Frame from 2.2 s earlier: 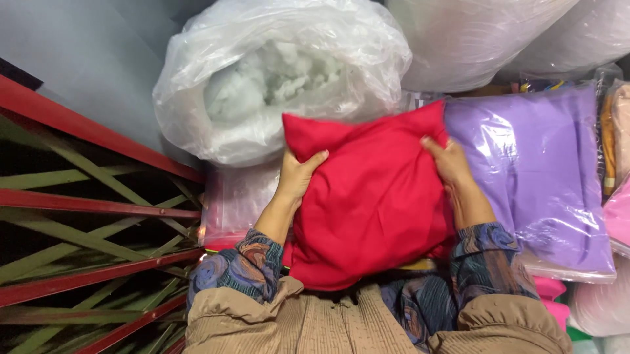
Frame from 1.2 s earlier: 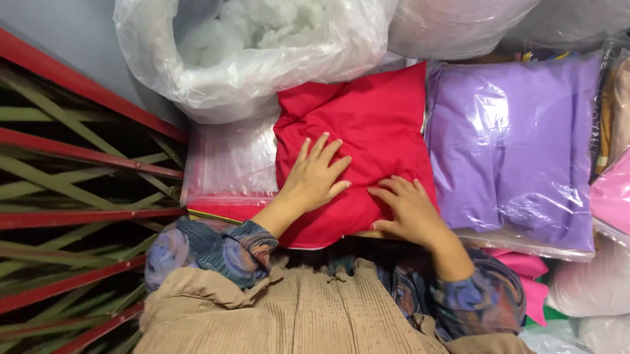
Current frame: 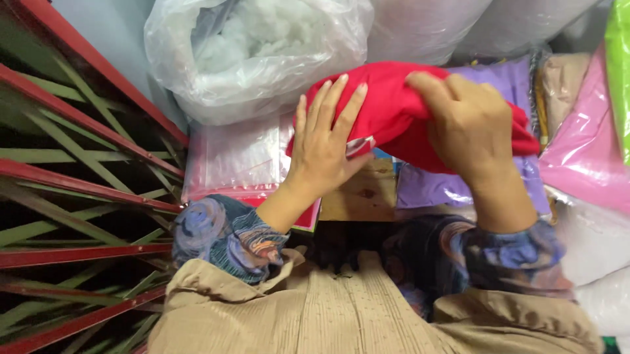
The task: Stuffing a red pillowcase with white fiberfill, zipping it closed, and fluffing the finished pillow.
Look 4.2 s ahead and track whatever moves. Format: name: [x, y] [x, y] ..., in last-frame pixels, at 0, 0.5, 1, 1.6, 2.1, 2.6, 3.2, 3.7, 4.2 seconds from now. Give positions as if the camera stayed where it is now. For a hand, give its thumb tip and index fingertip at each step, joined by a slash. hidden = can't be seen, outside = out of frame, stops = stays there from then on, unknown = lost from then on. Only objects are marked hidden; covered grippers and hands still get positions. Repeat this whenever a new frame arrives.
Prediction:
red pillow: [399, 113] [385, 159] [441, 112] [357, 156] [359, 161] [358, 164] [366, 166] [344, 147] [337, 153]
left hand: [372, 148]/[362, 90] [343, 127]/[348, 114] [345, 119]/[345, 115] [343, 178]/[337, 164] [353, 195]/[348, 168] [334, 170]/[327, 153] [338, 168]/[329, 156] [308, 153]/[300, 137] [336, 180]/[332, 158]
right hand: [432, 94]/[415, 73] [419, 152]/[407, 120] [470, 98]/[470, 94] [392, 164]/[388, 152] [373, 174]/[382, 152] [373, 196]/[379, 173] [329, 222]/[358, 179] [353, 201]/[329, 173] [354, 184]/[354, 171]

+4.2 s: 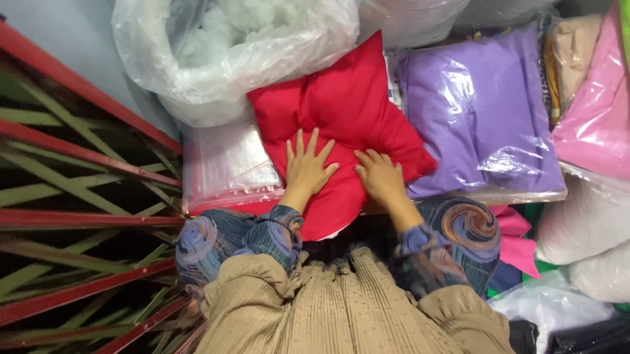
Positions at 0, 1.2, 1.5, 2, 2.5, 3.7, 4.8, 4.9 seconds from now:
red pillow: [337, 136] [323, 140] [343, 120] [375, 67] [388, 74] [330, 88] [342, 126] [341, 125]
left hand: [338, 164]/[332, 142] [277, 137]/[243, 146] [308, 145]/[295, 137] [348, 106]/[328, 76] [357, 100]/[328, 72] [282, 117]/[278, 112] [339, 169]/[338, 146] [342, 167]/[340, 144]
right hand: [357, 167]/[355, 154] [370, 142]/[370, 139] [404, 135]/[400, 114] [419, 125]/[420, 96] [448, 136]/[446, 119] [424, 113]/[419, 101] [360, 156]/[365, 125] [360, 153]/[366, 124]

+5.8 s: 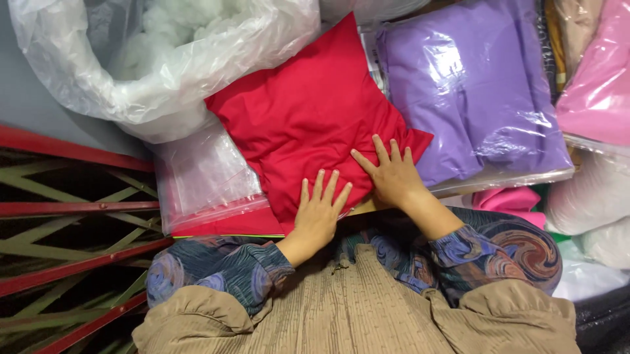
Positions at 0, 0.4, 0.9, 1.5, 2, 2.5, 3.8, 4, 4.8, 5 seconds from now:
red pillow: [315, 123] [318, 121] [322, 131] [313, 125] [347, 122] [325, 104] [371, 126] [363, 128] [346, 117] [342, 126]
left hand: [337, 219]/[348, 184] [336, 192]/[349, 171] [319, 169]/[322, 151] [299, 163]/[308, 141] [309, 147]/[249, 76] [284, 138]/[284, 111] [267, 139]/[291, 119] [286, 140]/[274, 112] [262, 134]/[248, 106] [234, 125]/[217, 98]
right hand: [378, 188]/[357, 150] [383, 194]/[364, 148] [405, 162]/[423, 166] [348, 141]/[373, 115] [390, 135]/[360, 124] [347, 125]/[385, 74] [424, 174]/[426, 178] [409, 182]/[417, 119] [421, 120]/[429, 92] [430, 127]/[439, 94]

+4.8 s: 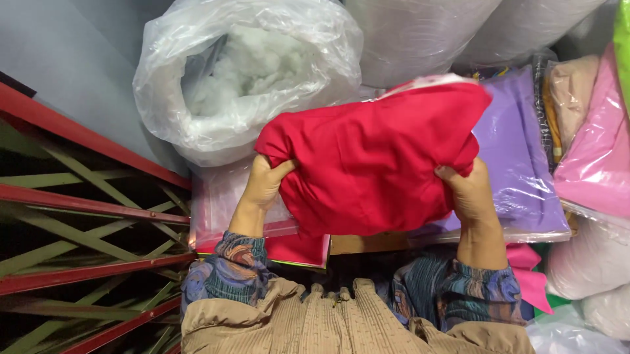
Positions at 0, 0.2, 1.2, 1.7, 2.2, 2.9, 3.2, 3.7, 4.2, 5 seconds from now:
red pillow: [372, 159] [370, 165] [302, 162] [295, 173] [295, 173] [295, 172] [305, 186] stops
left hand: [299, 164]/[291, 140] [282, 152]/[273, 130] [349, 202]/[340, 167] [327, 227]/[325, 177] [355, 207]/[348, 186] [360, 177]/[358, 164] [365, 187]/[367, 180] [359, 195]/[357, 198] [340, 166]/[340, 168] [294, 145]/[288, 129]
right hand: [435, 170]/[443, 149] [443, 176]/[451, 151] [397, 205]/[397, 190] [369, 214]/[370, 213] [365, 184]/[361, 178] [374, 178]/[373, 175] [374, 187]/[374, 185] [369, 192]/[369, 190] [378, 206]/[383, 207] [365, 217]/[360, 199]

